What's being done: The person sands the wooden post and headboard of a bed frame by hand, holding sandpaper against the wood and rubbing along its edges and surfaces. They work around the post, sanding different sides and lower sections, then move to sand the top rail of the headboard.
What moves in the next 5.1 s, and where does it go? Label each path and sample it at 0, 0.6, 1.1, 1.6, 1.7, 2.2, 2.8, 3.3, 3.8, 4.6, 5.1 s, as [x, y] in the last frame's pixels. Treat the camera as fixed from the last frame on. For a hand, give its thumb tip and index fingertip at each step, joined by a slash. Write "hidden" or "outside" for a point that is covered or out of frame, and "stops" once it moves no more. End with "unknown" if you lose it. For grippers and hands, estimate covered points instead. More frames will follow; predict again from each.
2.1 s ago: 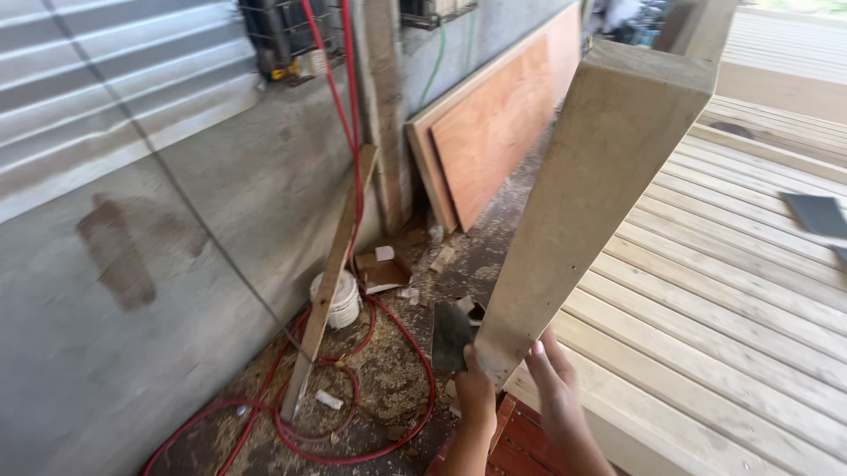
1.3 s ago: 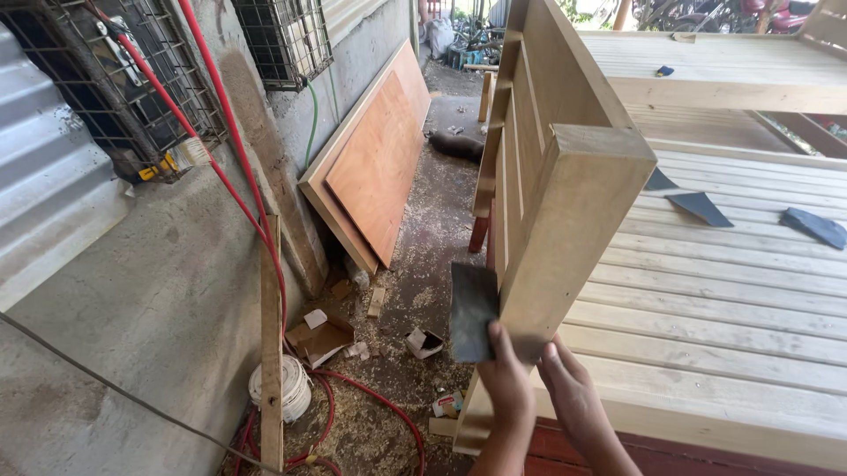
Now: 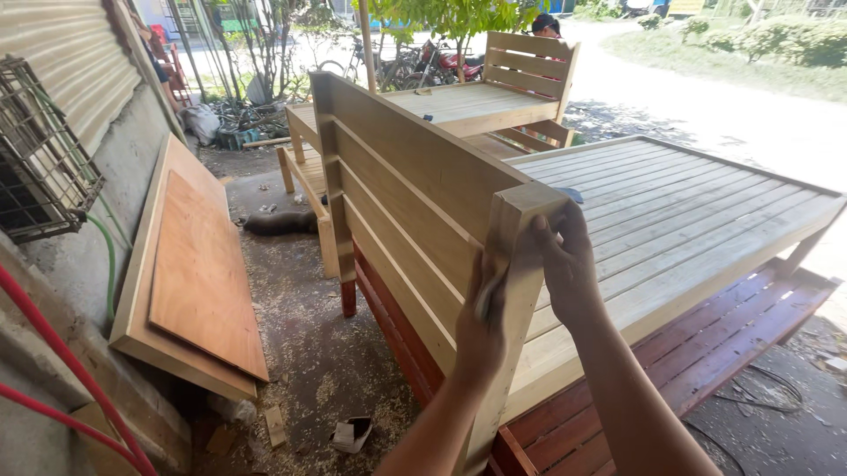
dark sandpaper sheet with tan backing: [487, 288] [511, 186] [514, 193] [523, 183] [514, 163] [524, 185] [475, 210] [472, 288] [483, 247] [476, 263] [478, 325]
left hand: [500, 278]/[494, 250] [510, 228]/[503, 192] [520, 190]/[495, 173] [521, 191]/[519, 186] [512, 195]/[507, 197] [523, 196]/[526, 188] [474, 235]/[481, 237] [487, 280]/[496, 271] [493, 247]/[506, 251] [490, 260]/[499, 243] [488, 329]/[495, 321]
right hand: [539, 217]/[537, 202] [539, 227]/[543, 205] [536, 227]/[542, 203] [537, 227]/[540, 207] [535, 227]/[540, 203] [535, 231]/[553, 204] [535, 242]/[563, 210] [551, 235]/[588, 218] [554, 235]/[586, 215] [550, 239]/[585, 216] [545, 284]/[558, 269]

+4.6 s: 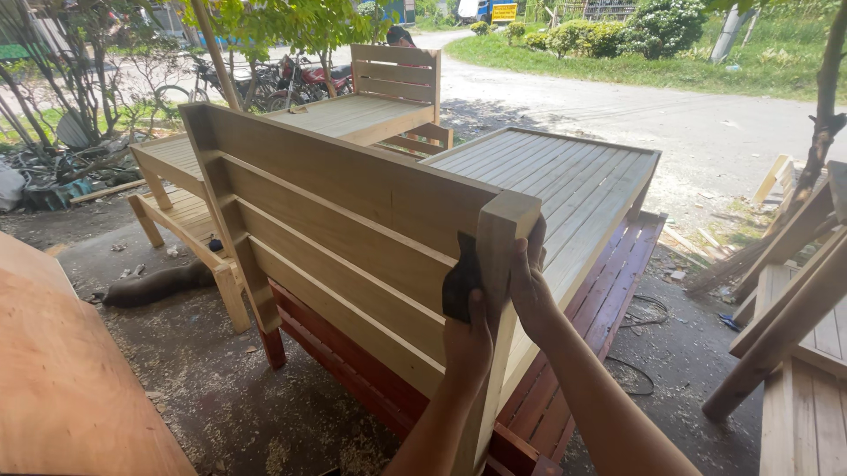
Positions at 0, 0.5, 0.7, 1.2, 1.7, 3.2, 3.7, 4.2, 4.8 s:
dark sandpaper sheet with tan backing: [461, 280] [463, 339] [472, 283] [466, 275] [465, 335] [483, 301] [495, 228] [489, 273] [488, 289]
left hand: [478, 274]/[474, 255] [476, 340]/[475, 329] [489, 305]/[494, 310] [478, 300]/[482, 298] [479, 342]/[474, 323] [495, 313]/[484, 281] [515, 264]/[511, 226] [497, 293]/[495, 260] [503, 291]/[496, 262]
right hand: [521, 240]/[536, 211] [520, 282]/[518, 264] [519, 301]/[508, 290] [512, 312]/[516, 300] [510, 327]/[512, 316] [494, 361]/[504, 333] [526, 247]/[507, 241] [508, 315]/[504, 304] [522, 269]/[507, 279]

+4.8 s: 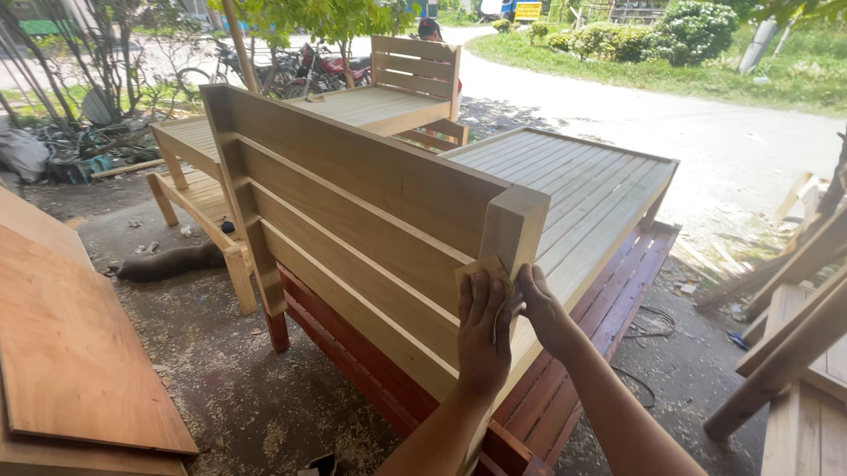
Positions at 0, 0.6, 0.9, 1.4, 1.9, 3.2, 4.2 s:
dark sandpaper sheet with tan backing: [492, 283] [502, 197] [491, 279] [481, 213] [490, 212] [483, 283] [476, 400]
left hand: [507, 287]/[502, 257] [519, 250]/[510, 214] [501, 280]/[492, 248] [500, 246]/[487, 214] [515, 250]/[497, 213] [500, 318]/[483, 287] [483, 362]/[484, 361]
right hand: [528, 267]/[512, 276] [527, 221]/[528, 192] [525, 217]/[516, 200] [526, 219]/[515, 204] [527, 218]/[516, 202] [513, 300]/[502, 299] [503, 306]/[499, 307]

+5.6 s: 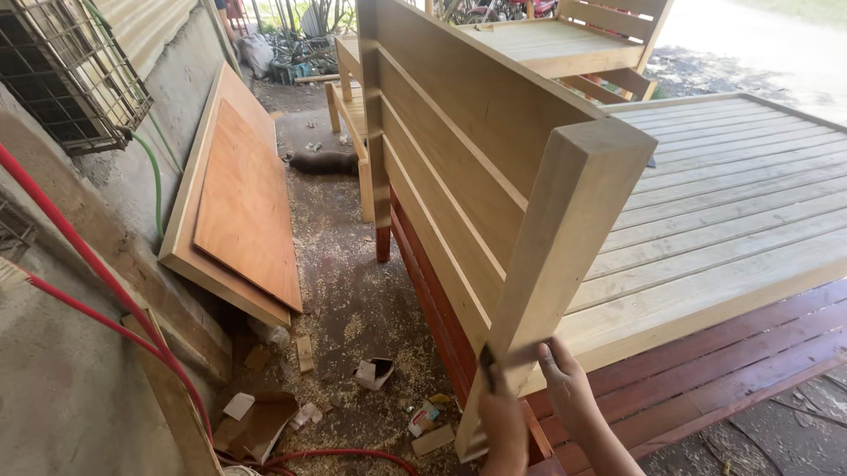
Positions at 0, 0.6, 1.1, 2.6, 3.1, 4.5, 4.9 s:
dark sandpaper sheet with tan backing: [488, 368] [502, 343] [484, 363] [580, 137] [704, 279] [558, 196] [559, 217]
left hand: [496, 367]/[493, 357] [510, 350]/[510, 337] [494, 358]/[488, 340] [592, 188]/[589, 135] [575, 219]/[582, 224] [562, 140]/[616, 133] [558, 139]/[612, 131]
right hand: [540, 344]/[529, 341] [539, 345]/[538, 331] [534, 346]/[530, 330] [690, 216]/[638, 182] [741, 284]/[719, 283] [544, 208]/[591, 164] [548, 227]/[595, 185]

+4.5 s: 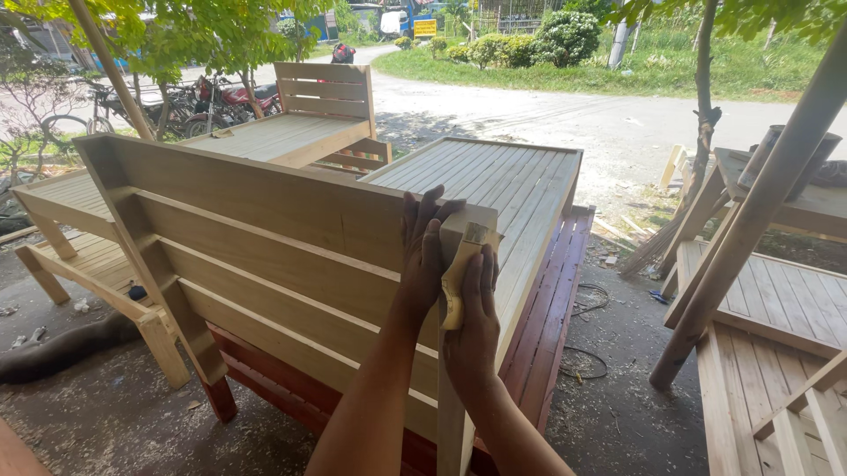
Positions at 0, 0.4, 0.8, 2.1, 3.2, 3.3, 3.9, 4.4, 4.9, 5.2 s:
dark sandpaper sheet with tan backing: [464, 268] [468, 282] [482, 318] [486, 294] [485, 386] [491, 344] [489, 362] [477, 392] [475, 381] [473, 433]
left hand: [430, 225]/[457, 206] [431, 226]/[459, 206] [431, 230]/[460, 209] [433, 289]/[434, 266] [447, 381]/[442, 359] [445, 384]/[445, 360] [447, 398]/[439, 370] [456, 421]/[432, 389] [454, 416]/[436, 387] [457, 422]/[438, 396]
right hand: [453, 281]/[482, 238] [461, 293]/[484, 249] [468, 327]/[484, 285] [486, 294]/[482, 267] [484, 369]/[464, 382] [489, 341]/[467, 357] [481, 370]/[472, 385] [473, 398]/[467, 384] [471, 391]/[463, 381] [471, 443]/[464, 417]

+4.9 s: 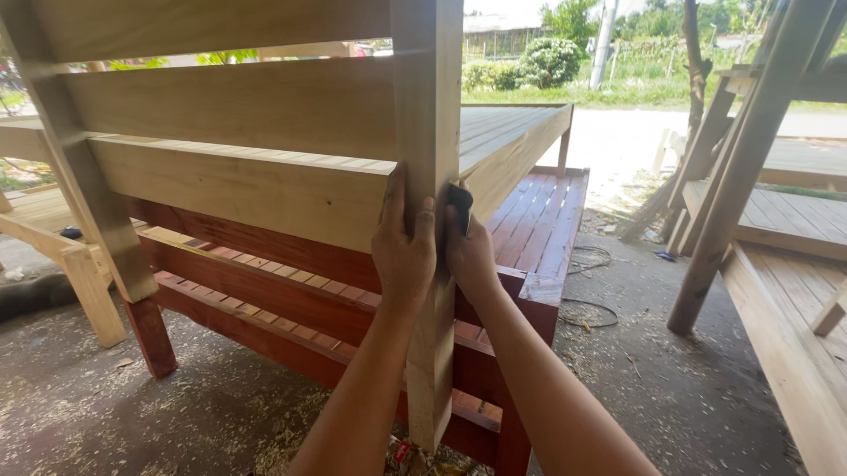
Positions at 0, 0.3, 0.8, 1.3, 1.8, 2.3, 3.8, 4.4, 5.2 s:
dark sandpaper sheet with tan backing: [458, 206] [455, 249] [460, 231] [466, 222] [512, 232] [477, 235] [485, 165] [478, 166] [473, 200]
left hand: [426, 205]/[400, 169] [431, 213]/[403, 177] [431, 222]/[405, 185] [433, 221]/[407, 184] [428, 226]/[405, 187] stops
right hand: [453, 212]/[444, 216] [453, 254]/[443, 237] [454, 234]/[444, 228] [454, 236]/[444, 241] [487, 244]/[489, 226] [462, 242]/[463, 216] [478, 200]/[477, 199] [476, 206]/[471, 197] [479, 234]/[465, 212]

